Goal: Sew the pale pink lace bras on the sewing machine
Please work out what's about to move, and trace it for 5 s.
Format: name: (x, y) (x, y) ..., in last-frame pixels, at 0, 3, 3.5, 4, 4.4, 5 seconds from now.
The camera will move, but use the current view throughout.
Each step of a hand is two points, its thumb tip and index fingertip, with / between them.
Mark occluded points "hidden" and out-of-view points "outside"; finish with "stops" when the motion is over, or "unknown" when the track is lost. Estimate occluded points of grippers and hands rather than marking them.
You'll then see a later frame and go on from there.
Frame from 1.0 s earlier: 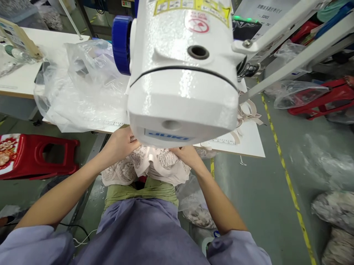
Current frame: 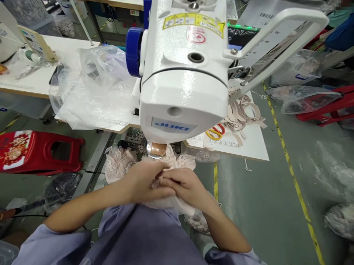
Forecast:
pale pink lace bra: (165, 193) hidden (155, 179) (172, 187) stops
pale pink lace bra: (119, 163) hidden (114, 180) (128, 197) (157, 219) (158, 175)

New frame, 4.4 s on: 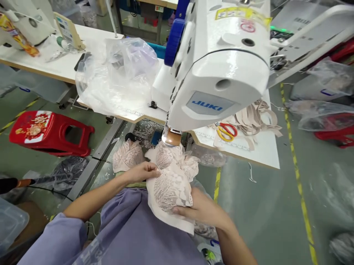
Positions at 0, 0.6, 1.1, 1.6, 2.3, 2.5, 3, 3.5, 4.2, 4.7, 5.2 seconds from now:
pale pink lace bra: (170, 195) (173, 159) (176, 151) (170, 149) (183, 156) (183, 151) (176, 157) (175, 147) (172, 147) (175, 149) (194, 155)
left hand: (162, 174)/(155, 178) (171, 140)/(163, 143) (166, 129)/(163, 130) (161, 129)/(159, 130) (165, 133)/(164, 131) (198, 202)/(214, 181) (177, 145)/(161, 149) unknown
right hand: (174, 210)/(169, 197) (180, 144)/(181, 152) (180, 136)/(179, 140) (181, 156)/(169, 147) (199, 166)/(192, 168) (193, 184)/(188, 191) (181, 148)/(183, 155) (179, 137)/(178, 139) (185, 139)/(180, 133) (191, 152)/(187, 150) (206, 164)/(203, 164)

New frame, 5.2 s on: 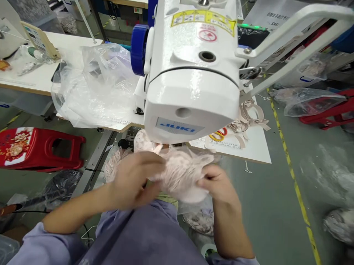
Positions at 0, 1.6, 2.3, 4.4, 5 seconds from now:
pale pink lace bra: (178, 172) (159, 160) (166, 173) (179, 167) (179, 167)
pale pink lace bra: (114, 163) (114, 163) (114, 163) (170, 198) (163, 192)
right hand: (193, 180)/(191, 178) (175, 160)/(182, 169) (214, 173)/(213, 177) (167, 212)/(157, 230) (169, 177)/(168, 176)

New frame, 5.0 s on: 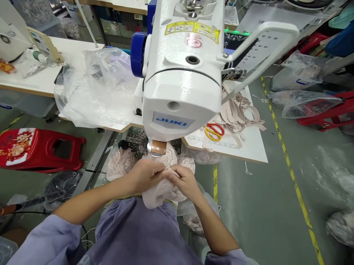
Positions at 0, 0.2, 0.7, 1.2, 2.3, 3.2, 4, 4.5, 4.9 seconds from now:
pale pink lace bra: (160, 187) (158, 167) (160, 162) (157, 161) (163, 191) (161, 156) (159, 156) (165, 157) (177, 162)
left hand: (168, 172)/(154, 178) (154, 148)/(147, 153) (149, 140)/(147, 142) (145, 141)/(140, 143) (167, 187)/(157, 184) (147, 136)/(144, 137) (148, 134)/(138, 136) (145, 136)/(143, 137) (155, 166)/(160, 156)
right hand: (167, 173)/(166, 174) (163, 151)/(168, 160) (162, 144)/(162, 145) (164, 177)/(164, 178) (170, 182)/(168, 178) (163, 146)/(162, 136) (180, 147)/(173, 142) (183, 155)/(180, 151) (194, 165)/(190, 161)

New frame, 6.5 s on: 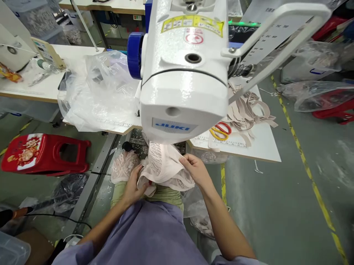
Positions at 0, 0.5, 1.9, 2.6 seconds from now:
pale pink lace bra: (163, 166) (161, 165) (170, 170) (170, 170)
pale pink lace bra: (123, 166) hidden (125, 179) (181, 210)
left hand: (146, 182)/(142, 165) (128, 169)/(132, 162) (133, 182)/(129, 190) (161, 182)/(154, 188)
right hand: (179, 157)/(184, 166) (190, 163)/(190, 168) (130, 198)/(136, 191) (179, 214)/(180, 184)

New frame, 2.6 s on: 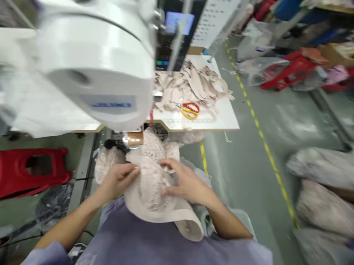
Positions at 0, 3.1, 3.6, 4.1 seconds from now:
pale pink lace bra: (155, 190) hidden (164, 170) (155, 181)

